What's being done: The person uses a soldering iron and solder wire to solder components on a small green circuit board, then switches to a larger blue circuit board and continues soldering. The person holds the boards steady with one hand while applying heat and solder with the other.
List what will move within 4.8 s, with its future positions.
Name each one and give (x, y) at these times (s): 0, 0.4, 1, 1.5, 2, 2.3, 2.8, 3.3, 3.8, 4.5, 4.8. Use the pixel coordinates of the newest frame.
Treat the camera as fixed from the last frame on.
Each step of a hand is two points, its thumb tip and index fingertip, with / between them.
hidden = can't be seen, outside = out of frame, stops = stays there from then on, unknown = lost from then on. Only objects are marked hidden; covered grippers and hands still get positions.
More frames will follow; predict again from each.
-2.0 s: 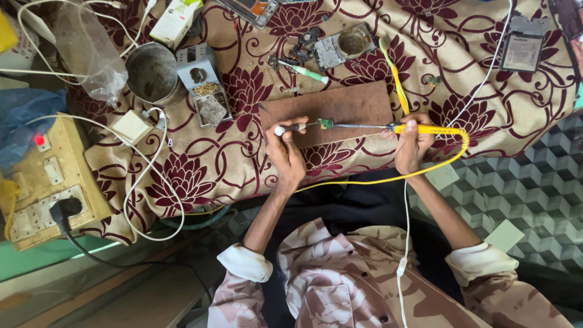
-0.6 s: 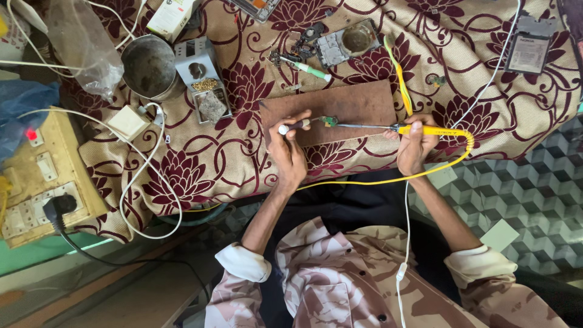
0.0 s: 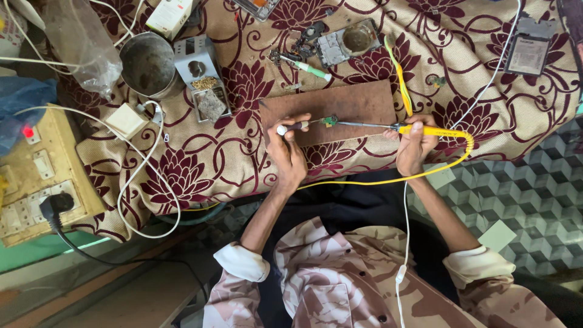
right hand: (419, 124)/(410, 122) (420, 122)/(411, 121) (419, 118)/(410, 120) (419, 118)/(410, 121) (421, 118)/(416, 121) (424, 118)/(415, 121) (423, 119)/(415, 118) (423, 119)/(414, 118) (424, 119)/(416, 121) (421, 120)/(414, 123) (408, 118)/(405, 117)

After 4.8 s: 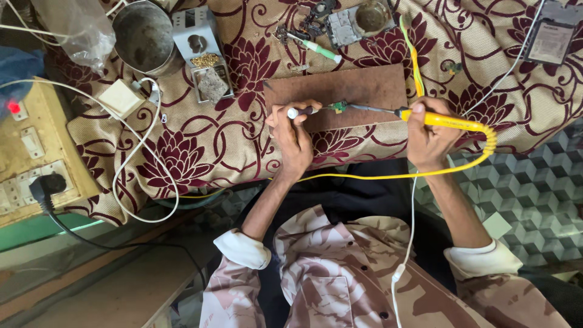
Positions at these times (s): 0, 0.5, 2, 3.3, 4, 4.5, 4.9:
yellow soldering iron: (421, 117) (414, 100) (432, 81) (419, 97) (413, 85) (407, 68) (403, 87)
purple screwdriver with white cap: (306, 110) (307, 111) (299, 98) (300, 105) (304, 103) stops
left hand: (299, 117)/(303, 107) (300, 115)/(304, 107) (290, 100)/(297, 94) (294, 106)/(300, 102) (296, 106)/(303, 101) stops
right hand: (418, 106)/(415, 105) (404, 90)/(405, 100) (440, 71)/(427, 72) (421, 87)/(416, 86) (404, 78)/(411, 91) (394, 61)/(405, 78) (388, 80)/(398, 88)

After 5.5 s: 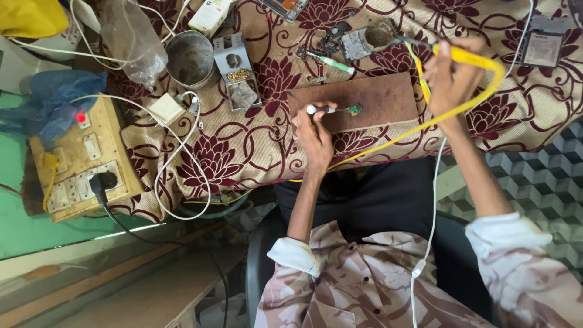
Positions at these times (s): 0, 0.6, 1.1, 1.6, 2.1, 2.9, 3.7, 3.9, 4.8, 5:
yellow soldering iron: (450, 52) (415, 32) (418, 22) (420, 26) (414, 18) (433, 82) (471, 101) (544, 107) (438, 92) (437, 94)
left hand: (317, 112)/(321, 107) (316, 110)/(320, 106) (316, 111)/(321, 106) (315, 111)/(319, 105) (315, 109)/(319, 106) (314, 109)/(318, 104) (308, 116)/(310, 111) (312, 115)/(315, 112) stops
right hand: (446, 41)/(445, 47) (408, 26)/(415, 36) (417, 12)/(415, 16) (412, 16)/(416, 32) (406, 11)/(409, 20) (432, 79)/(430, 71) (465, 101)/(476, 91) (556, 120)/(519, 132) (447, 85)/(434, 89) (448, 84)/(435, 87)

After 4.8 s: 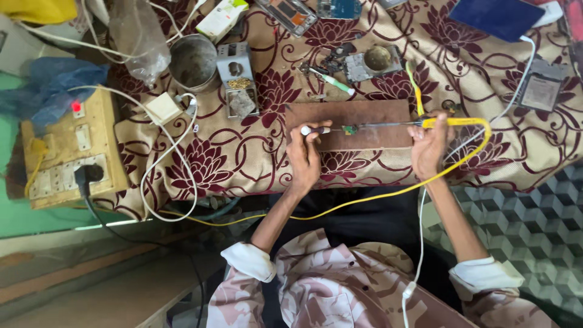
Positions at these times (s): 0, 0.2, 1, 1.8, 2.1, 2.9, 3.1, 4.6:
yellow soldering iron: (435, 122) (434, 124) (430, 134) (428, 137) stops
right hand: (444, 117)/(432, 118) (446, 116)/(433, 117) (439, 125)/(433, 125) (434, 127)/(425, 131) (436, 129)/(426, 130) (437, 131)/(428, 134) stops

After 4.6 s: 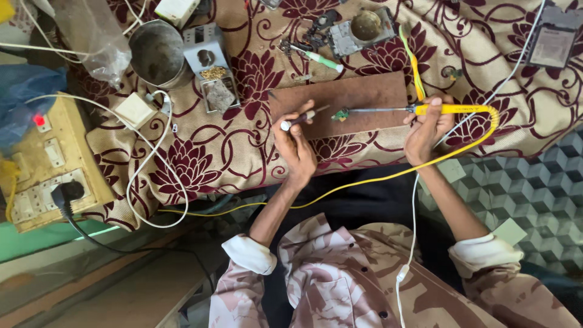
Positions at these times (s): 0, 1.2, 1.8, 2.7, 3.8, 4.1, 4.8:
purple screwdriver with white cap: (302, 118) (296, 116) (293, 133) (293, 133) hidden hidden (292, 120)
blue phone circuit board: outside outside outside outside (346, 90) (343, 113) (343, 108)
left hand: (295, 124)/(298, 115) (324, 145)/(336, 127) (278, 77)/(282, 56) (258, 112)/(293, 102) (318, 86)/(326, 75) (321, 106)/(325, 103) (327, 131)/(328, 115)
right hand: (439, 101)/(429, 104) (437, 98)/(424, 96) (437, 98)/(425, 95) (440, 101)/(427, 97) (448, 108)/(436, 95) (449, 104)/(437, 92) (451, 103)/(438, 92)

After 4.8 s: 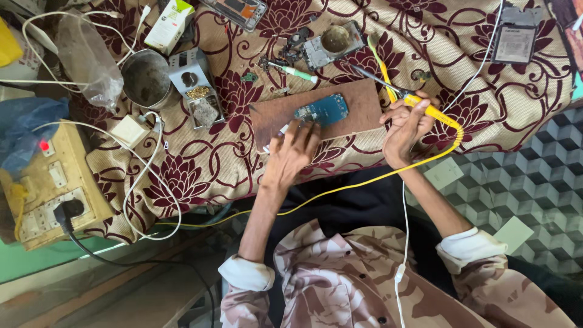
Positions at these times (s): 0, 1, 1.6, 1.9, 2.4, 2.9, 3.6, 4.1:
purple screwdriver with white cap: (281, 132) (285, 113) (281, 124) (279, 123) (274, 128) (275, 131) stops
left hand: (314, 140)/(314, 124) (275, 124)/(268, 119) (276, 124)/(284, 118) (273, 124)/(281, 118) (269, 130)/(275, 118) (270, 133)/(273, 118) (269, 134)/(270, 122) (268, 134)/(269, 121)
right hand: (428, 104)/(416, 94) (424, 102)/(412, 96) (427, 104)/(413, 100) (425, 103)/(411, 102) (431, 100)/(418, 102) (435, 98)/(425, 106) (431, 102)/(424, 108) (429, 103)/(422, 111)

